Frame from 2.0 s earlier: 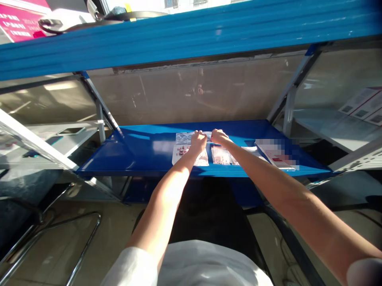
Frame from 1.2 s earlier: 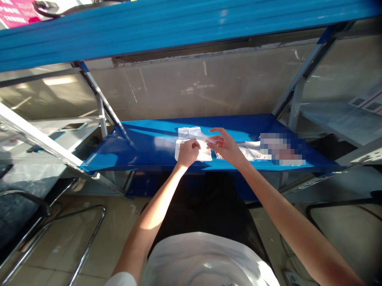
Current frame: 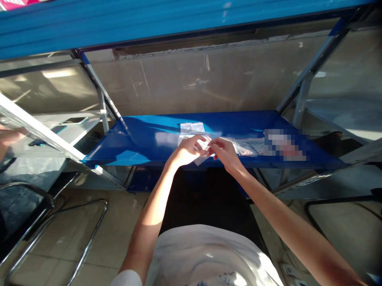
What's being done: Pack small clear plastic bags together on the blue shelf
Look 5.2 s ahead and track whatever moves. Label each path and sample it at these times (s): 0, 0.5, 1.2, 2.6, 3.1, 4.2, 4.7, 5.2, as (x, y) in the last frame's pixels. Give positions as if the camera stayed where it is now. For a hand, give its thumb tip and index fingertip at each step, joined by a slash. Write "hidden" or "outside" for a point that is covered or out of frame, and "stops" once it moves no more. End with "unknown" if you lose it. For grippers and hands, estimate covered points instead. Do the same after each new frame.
small clear zip bag: (202, 152) (201, 148) (186, 142) (176, 150) stops
left hand: (205, 152)/(205, 143) (208, 152)/(204, 139) (194, 141)/(189, 133) (185, 150)/(184, 141) (183, 148)/(180, 139) (186, 147)/(184, 139) (185, 146)/(181, 139) (184, 147)/(180, 139)
right hand: (210, 147)/(209, 146) (203, 144)/(206, 143) (191, 135)/(192, 136) (185, 140)/(185, 144) (184, 138)/(183, 140) (179, 139)/(181, 144) (187, 142)/(187, 144) (186, 142)/(187, 145)

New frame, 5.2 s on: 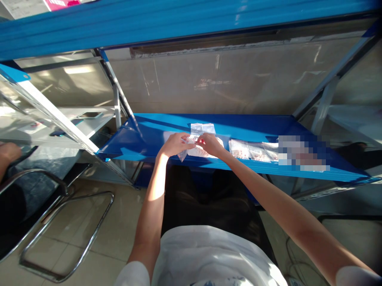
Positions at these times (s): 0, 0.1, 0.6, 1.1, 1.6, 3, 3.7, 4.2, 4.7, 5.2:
small clear zip bag: (186, 149) (186, 150) (188, 150) (188, 149) (187, 149) (188, 150) (189, 151) (190, 151) (192, 151) (206, 150)
left hand: (197, 146)/(192, 138) (197, 147)/(192, 138) (199, 148)/(196, 139) (198, 147)/(195, 138) (197, 147)/(193, 138) (199, 148)/(194, 139) (199, 149)/(195, 139) (200, 150)/(199, 141) (202, 149)/(201, 141) (211, 144)/(208, 139)
right hand: (198, 142)/(198, 144) (199, 141)/(199, 143) (196, 140)/(196, 144) (204, 139)/(202, 141) (202, 143)/(200, 145) (204, 142)/(202, 144) (199, 139)/(201, 143) (195, 140)/(204, 144) (196, 138)/(202, 147) (210, 147)/(210, 147)

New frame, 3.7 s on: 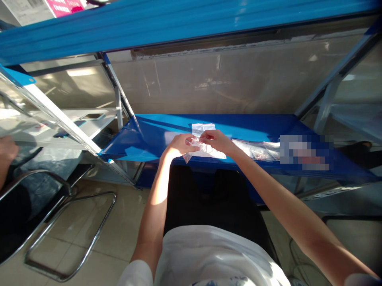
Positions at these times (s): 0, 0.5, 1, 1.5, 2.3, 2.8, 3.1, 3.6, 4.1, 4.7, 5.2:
small clear zip bag: (190, 151) (191, 151) (193, 151) (206, 150) (220, 148) (222, 148) (222, 150) (223, 151) (223, 150) (236, 146) (245, 143)
left hand: (200, 150)/(196, 139) (201, 151)/(200, 141) (203, 150)/(201, 141) (211, 144)/(208, 140) (217, 142)/(213, 144) (220, 144)/(216, 146) (223, 146)/(219, 148) (224, 148)/(221, 149) (222, 149)/(220, 150) (228, 149)/(227, 146) (240, 144)/(239, 138)
right hand: (200, 139)/(201, 143) (196, 141)/(205, 144) (197, 138)/(203, 147) (211, 147)/(211, 147) (226, 144)/(227, 147) (228, 144)/(232, 149) (226, 145)/(227, 151) (224, 147)/(224, 150) (223, 149)/(225, 152) (241, 139)/(236, 137) (252, 145)/(254, 136)

